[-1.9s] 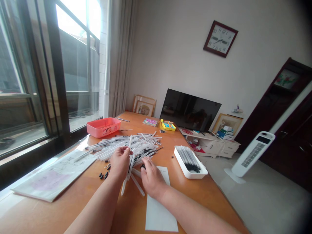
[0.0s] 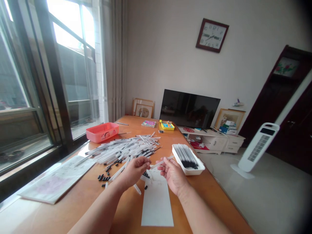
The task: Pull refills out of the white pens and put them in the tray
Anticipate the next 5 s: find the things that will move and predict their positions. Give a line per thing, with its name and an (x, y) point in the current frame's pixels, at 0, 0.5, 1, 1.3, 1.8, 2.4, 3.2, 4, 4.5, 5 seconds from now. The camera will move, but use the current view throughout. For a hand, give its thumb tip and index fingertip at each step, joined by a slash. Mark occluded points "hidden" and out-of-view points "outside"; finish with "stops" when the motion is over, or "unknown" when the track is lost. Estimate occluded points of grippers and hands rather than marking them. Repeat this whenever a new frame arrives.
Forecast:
translucent white pen: (161, 163) (171, 164) stops
empty white pen barrel: hidden (111, 217) (111, 217) (111, 217) (111, 217) (111, 217) (99, 194) (96, 187) (96, 187) (99, 183)
left hand: (150, 164)/(151, 166) (130, 169)/(130, 164) unknown
right hand: (166, 158)/(163, 160) (171, 157)/(169, 161) (169, 158)/(167, 164) (169, 158)/(167, 163) (171, 156)/(169, 162) (171, 157)/(171, 163) (171, 157)/(169, 162) (171, 157)/(169, 164) stops

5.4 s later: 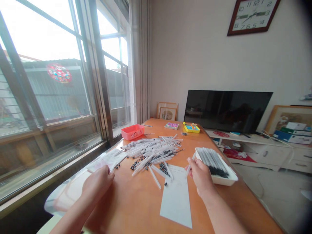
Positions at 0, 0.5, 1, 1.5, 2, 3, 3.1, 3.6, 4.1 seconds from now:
translucent white pen: (191, 165) (189, 166) (190, 165) (191, 165) (191, 163) (190, 159) (189, 160) (182, 162) (175, 163)
thin pen refill: hidden hidden hidden hidden (149, 158) (167, 158) (168, 158) (172, 162) (172, 163)
empty white pen barrel: (113, 167) (124, 161) hidden hidden hidden (132, 162) stops
left hand: (112, 172)/(108, 177) (123, 166)/(122, 168) (130, 163)/(130, 164) (138, 168)/(139, 169) (148, 159)/(147, 160) (157, 159)/(156, 159) (157, 159)/(157, 159) (165, 163)/(165, 161) (164, 161)/(166, 161)
right hand: (189, 158)/(188, 165) (189, 157)/(188, 166) (189, 157)/(189, 166) (189, 156)/(189, 165) (193, 156)/(192, 160) (197, 157)/(196, 159) (195, 156)/(195, 159) (182, 159)/(181, 162) (183, 159)/(181, 160)

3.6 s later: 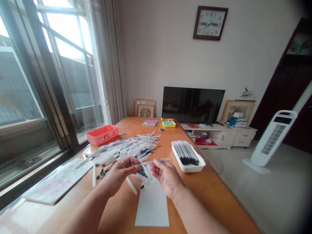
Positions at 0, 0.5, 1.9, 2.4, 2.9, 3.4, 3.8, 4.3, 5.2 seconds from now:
translucent white pen: (157, 161) (150, 164) (155, 158) (155, 157) (154, 158) (153, 158) (147, 165) stops
left hand: (139, 166)/(139, 164) (138, 164)/(140, 163) (133, 179)/(138, 180) (134, 178)/(138, 178) (145, 177)/(145, 178) (143, 170)/(144, 173) (134, 159)/(135, 162) (135, 160)/(136, 163) (136, 160)/(137, 164)
right hand: (156, 159)/(156, 161) (158, 158)/(157, 159) (157, 162)/(156, 165) (157, 162)/(157, 164) (157, 163)/(156, 165) (157, 163)/(155, 165) (153, 170)/(149, 171) stops

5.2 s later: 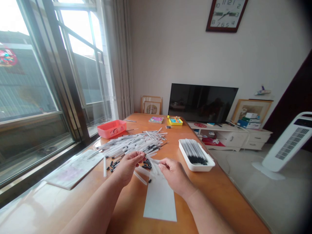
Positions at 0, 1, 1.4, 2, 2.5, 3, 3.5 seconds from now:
right hand: (161, 165)/(158, 168) (158, 164)/(158, 174) (158, 163)/(156, 172) (158, 162)/(156, 172) (157, 163)/(156, 171) (156, 164)/(155, 174) (155, 166)/(155, 175)

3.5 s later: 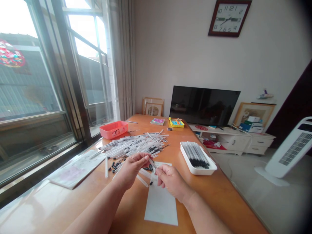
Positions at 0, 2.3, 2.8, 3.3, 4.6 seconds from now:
translucent white pen: (154, 165) (173, 155) (174, 155) (182, 154) (181, 154)
left hand: (148, 158)/(151, 157) (150, 152)/(152, 152) (151, 149)/(153, 148) (178, 191)/(176, 183) (143, 150)/(141, 149)
right hand: (157, 168)/(157, 177) (173, 155)/(171, 162) (175, 154)/(173, 161) (183, 151)/(180, 157) (181, 151)/(180, 157)

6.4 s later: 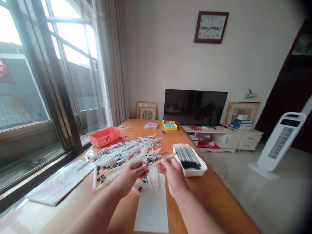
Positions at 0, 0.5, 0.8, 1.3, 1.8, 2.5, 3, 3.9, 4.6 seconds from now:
translucent white pen: (161, 161) (160, 162) (161, 161) (161, 162) (161, 162) (158, 160) (183, 150) hidden hidden
left hand: (148, 164)/(149, 169) (148, 162)/(148, 171) (149, 165)/(150, 170) (150, 166)/(151, 172) (150, 166)/(151, 171) (146, 163)/(148, 169) (143, 158)/(141, 157) (129, 153)/(129, 153) (125, 168)/(127, 169)
right hand: (163, 157)/(163, 160) (160, 160)/(160, 162) (161, 160)/(159, 162) (160, 160)/(160, 163) (160, 160)/(159, 163) (173, 153)/(171, 156) (186, 153)/(185, 152) (182, 161)/(180, 161) (168, 162)/(166, 163)

